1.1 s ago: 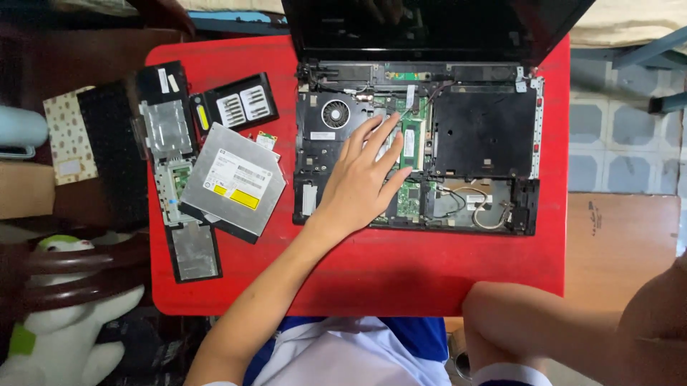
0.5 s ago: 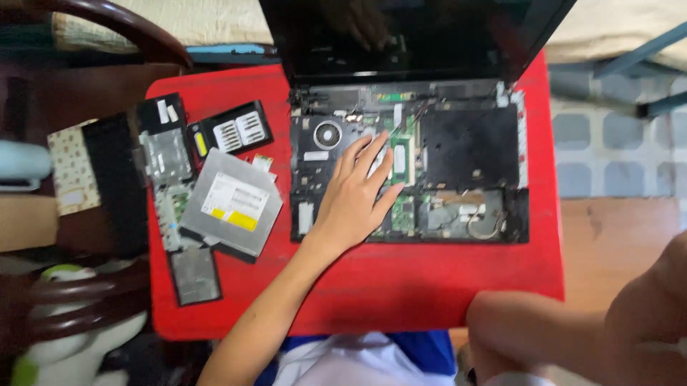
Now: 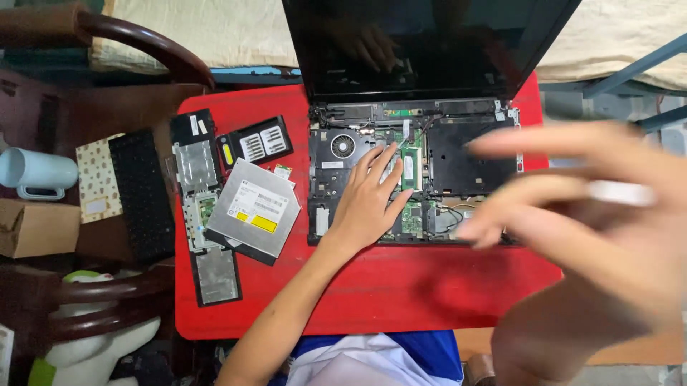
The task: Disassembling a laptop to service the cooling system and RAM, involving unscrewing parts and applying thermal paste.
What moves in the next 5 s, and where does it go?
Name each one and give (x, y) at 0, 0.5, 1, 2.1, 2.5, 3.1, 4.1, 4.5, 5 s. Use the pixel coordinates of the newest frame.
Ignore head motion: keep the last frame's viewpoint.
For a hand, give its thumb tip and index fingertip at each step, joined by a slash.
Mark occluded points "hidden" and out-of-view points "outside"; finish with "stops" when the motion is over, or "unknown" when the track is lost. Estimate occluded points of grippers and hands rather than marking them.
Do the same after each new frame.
white precision screwdriver: (620, 193) (484, 132) (488, 140) (465, 121) (458, 123) (445, 135) (451, 133) (447, 141) (431, 155)
left hand: (411, 192)/(401, 167) (402, 182)/(400, 163) (407, 189)/(401, 162) (404, 185)/(402, 150) (404, 186)/(401, 149) (408, 188)/(404, 155) stops
right hand: (485, 167)/(480, 143) (461, 114)/(450, 131) (509, 99)/(476, 119) (483, 106)/(455, 116) (470, 110)/(445, 118) (457, 121)/(434, 131) (464, 119)/(444, 129) (455, 119)/(439, 139) (427, 137)/(421, 154)

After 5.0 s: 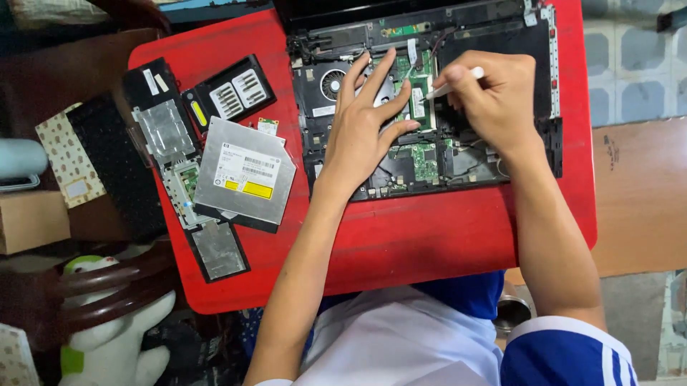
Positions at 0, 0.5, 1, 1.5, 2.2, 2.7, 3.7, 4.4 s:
white precision screwdriver: (451, 85) (445, 89) (439, 101) (429, 97) (435, 101) (453, 98) hidden (592, 23)
left hand: (417, 122)/(415, 92) (419, 123)/(416, 93) (415, 121)/(415, 92) (416, 119)/(416, 93) (416, 120)/(414, 96) (418, 120)/(420, 87) (422, 118)/(408, 81) (413, 99)/(371, 67)
right hand: (445, 61)/(436, 85) (428, 80)/(431, 95) (415, 85)/(428, 104) (410, 79)/(433, 107) (412, 85)/(427, 107) (428, 79)/(435, 101) outside/(642, 33) outside/(577, 30)

